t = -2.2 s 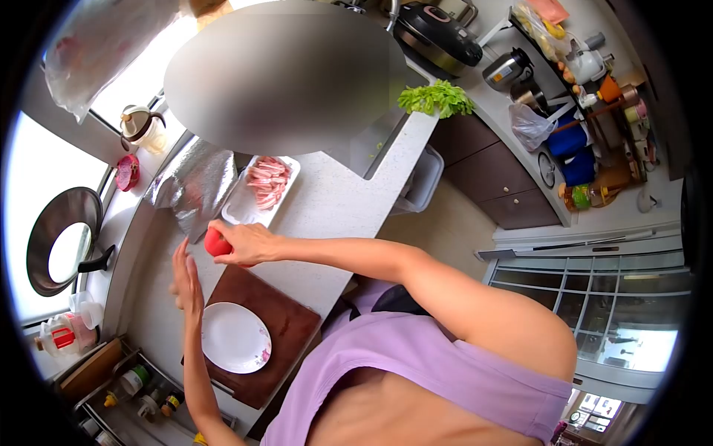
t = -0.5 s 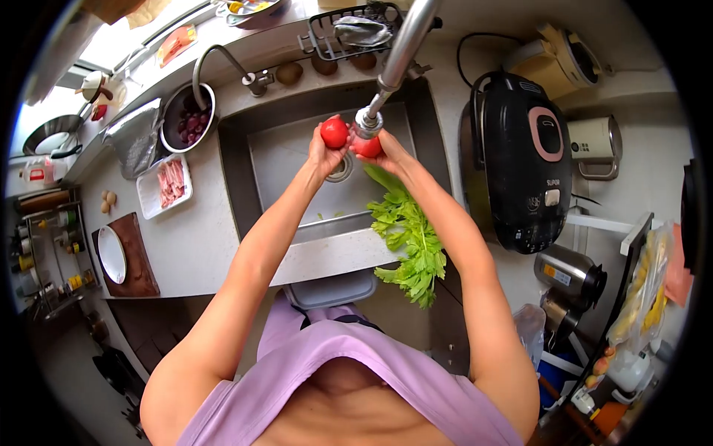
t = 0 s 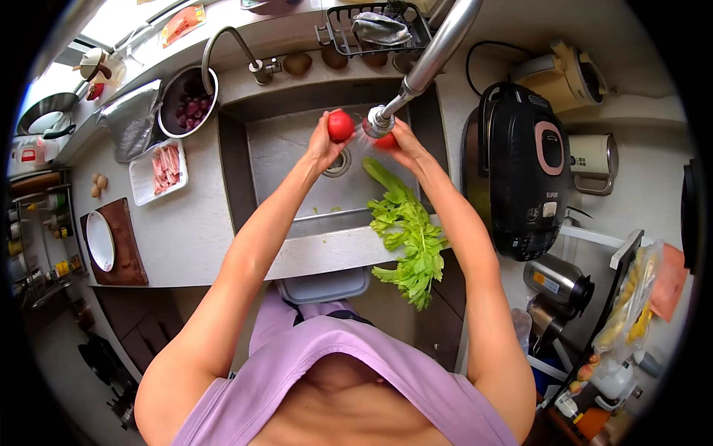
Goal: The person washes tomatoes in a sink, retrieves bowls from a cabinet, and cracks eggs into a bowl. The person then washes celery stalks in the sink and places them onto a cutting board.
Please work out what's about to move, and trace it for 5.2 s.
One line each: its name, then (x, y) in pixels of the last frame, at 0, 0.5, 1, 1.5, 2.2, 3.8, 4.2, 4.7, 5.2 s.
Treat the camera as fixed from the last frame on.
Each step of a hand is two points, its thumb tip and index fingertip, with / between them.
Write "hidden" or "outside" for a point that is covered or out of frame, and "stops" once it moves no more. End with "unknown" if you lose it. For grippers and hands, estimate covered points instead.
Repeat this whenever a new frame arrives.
red tomato: (340, 126) (329, 125) (366, 136) (336, 133) hidden (141, 234) stops
red tomato: (383, 138) (373, 136) (402, 136) (368, 134) hidden (157, 225) stops
left hand: (326, 111)/(340, 110) (316, 111)/(329, 112) (359, 115)/(367, 121) (325, 117)/(338, 121) (313, 183)/(303, 152) (144, 255)/(160, 216) (113, 324)/(109, 321) (141, 353)/(140, 350) (153, 323)/(155, 319)
right hand: (384, 112)/(373, 118) (377, 115)/(363, 119) (410, 115)/(396, 121) (373, 114)/(364, 117) (357, 168)/(359, 151) (269, 221)/(278, 209) (115, 323)/(112, 319) (111, 320)/(110, 317) (113, 310)/(115, 304)

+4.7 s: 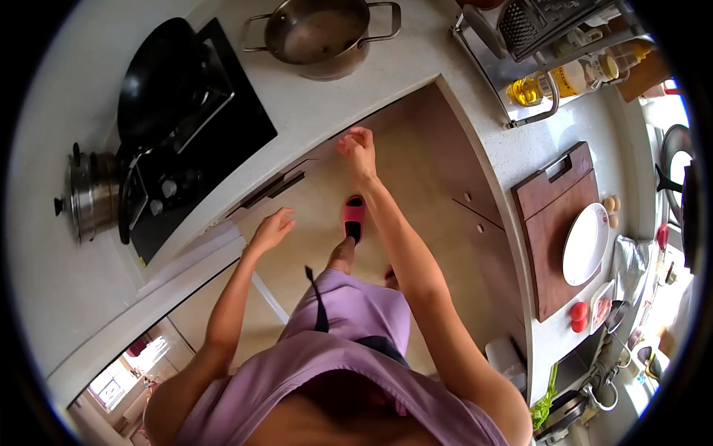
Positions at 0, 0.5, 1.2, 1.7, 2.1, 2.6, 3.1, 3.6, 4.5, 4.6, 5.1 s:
brown cabinet door: (362, 132) (408, 161) (443, 151) (444, 147) (434, 138) (436, 135) (440, 139) (450, 149) (445, 139) (439, 139) (376, 129)
white bowl with dark rim: hidden hidden hidden hidden (378, 181) (593, 177) (600, 175) stops
blue patterned bowl: hidden hidden hidden hidden hidden hidden hidden hidden (366, 133) (353, 176) (308, 244)
left hand: (292, 221)/(290, 209) (344, 202)/(348, 201) (362, 90)/(356, 90) (358, 105)/(346, 105) (361, 197)/(350, 173) (580, 185)/(579, 157) (430, 151)/(434, 157) (361, 93)/(359, 92) (362, 146)/(344, 143) (346, 190)/(330, 184) (270, 255)/(258, 215)
right hand: (346, 138)/(349, 130) (413, 175)/(421, 174) (452, 184)/(465, 176) (450, 178)/(466, 171) (454, 178)/(469, 172) (447, 177)/(444, 175) (454, 175)/(465, 172) (453, 182)/(472, 171) (458, 178)/(470, 171) (457, 181)/(462, 175) (345, 138)/(342, 136)

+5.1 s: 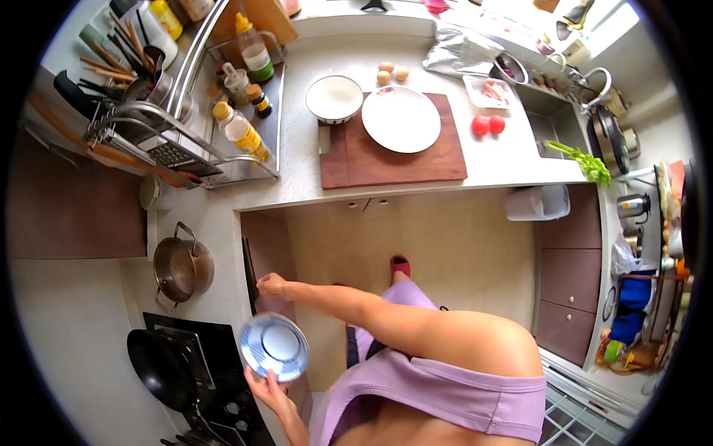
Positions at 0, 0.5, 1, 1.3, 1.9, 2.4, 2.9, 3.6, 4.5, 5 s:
blue patterned bowl: (274, 348) (355, 166) (375, 140) stops
white floral plate: (401, 118) (399, 120) (429, 110) stops
brown egg: (401, 75) (401, 75) (401, 75) (401, 75) (364, 67) (359, 65) (352, 56) (325, 74) (326, 80) (329, 83)
left hand: (270, 370)/(249, 362) (335, 185)/(322, 172) (361, 152)/(348, 144) (362, 145)/(347, 137) (316, 97)/(301, 89) (310, 108)/(303, 93) (306, 95)/(302, 80) (325, 78)/(320, 67) (327, 86)/(321, 80) (323, 89)/(325, 75)
right hand: (254, 287)/(254, 288) (429, 124)/(437, 122) (468, 100)/(468, 95) (422, 70)/(418, 62) (370, 75)/(362, 61) (361, 74)/(356, 59) (355, 63)/(352, 49) (330, 69)/(323, 73) (333, 85)/(326, 73) (346, 88)/(328, 76)

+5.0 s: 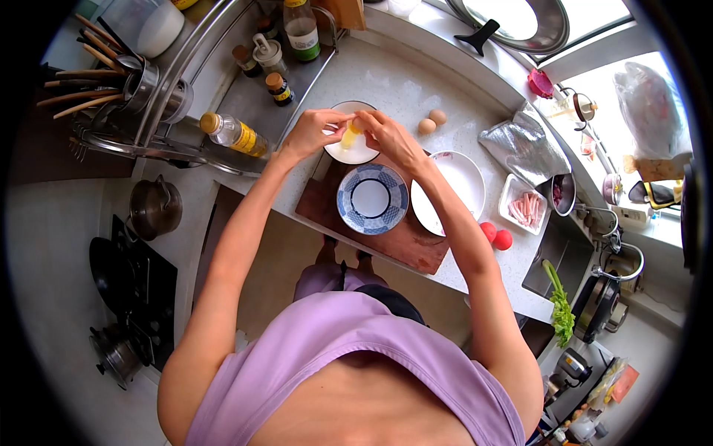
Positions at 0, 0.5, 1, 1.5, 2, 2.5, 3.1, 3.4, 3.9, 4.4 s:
brown egg: (353, 123) (376, 98) (371, 125) (372, 126) (532, 314) hidden hidden hidden hidden hidden
brown egg: (427, 127) (427, 127) (427, 127) (427, 127) (427, 127) (427, 127) (422, 128) (399, 118) (379, 115) (362, 118)
left hand: (341, 127)/(352, 113) (348, 109)/(364, 86) (343, 130)/(343, 110) (364, 124)/(363, 106) (330, 117)/(336, 104) (357, 134)/(357, 133) (330, 132)/(330, 115) (342, 131)/(327, 105) (357, 123)/(356, 101) (359, 128)/(357, 107)
right hand: (369, 136)/(357, 114) (381, 116)/(380, 93) (373, 136)/(376, 118) (380, 139)/(376, 120) (530, 331)/(537, 322) (533, 247)/(528, 243) (424, 132)/(426, 121) (401, 132)/(404, 108) (387, 115)/(379, 108) (365, 130)/(361, 108)

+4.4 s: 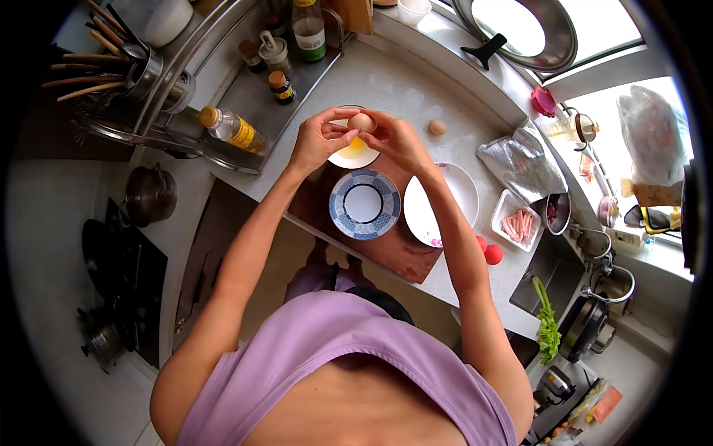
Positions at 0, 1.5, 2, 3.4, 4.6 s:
brown egg: (360, 123) (364, 121) (368, 135) (516, 313) hidden
brown egg: (437, 128) (437, 128) (437, 128) (437, 128) (421, 130)
left hand: (355, 133)/(356, 111) (341, 133)/(351, 114) (349, 138)/(353, 128) (347, 120)/(348, 109) (343, 136)/(346, 125)
right hand: (362, 135)/(359, 113) (378, 137)/(373, 115) (371, 140)/(373, 127) (514, 322)/(525, 312) (417, 138)/(420, 121)

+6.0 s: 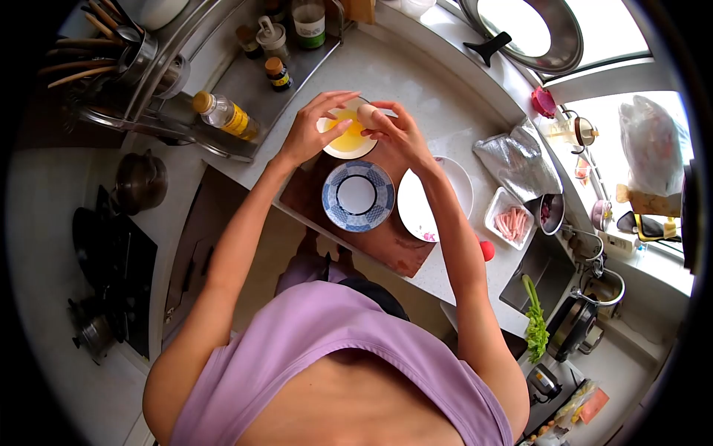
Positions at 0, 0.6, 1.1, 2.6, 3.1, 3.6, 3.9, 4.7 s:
brown egg: (368, 115) (352, 110) (347, 107) (351, 115) (376, 86) (362, 126) (358, 125) (398, 114)
left hand: (349, 120)/(355, 97) (347, 121)/(351, 100) (344, 115)/(345, 98) (334, 123)/(351, 107) (329, 95)/(372, 79) (341, 126)/(353, 118) (344, 125)/(350, 115) (333, 85)/(342, 77)
right hand: (380, 111)/(373, 105) (351, 123)/(351, 101) (347, 121)/(349, 97) (369, 135)/(358, 114) (383, 114)/(382, 82) (363, 143)/(368, 126) (367, 140)/(374, 122) (410, 159)/(415, 122)

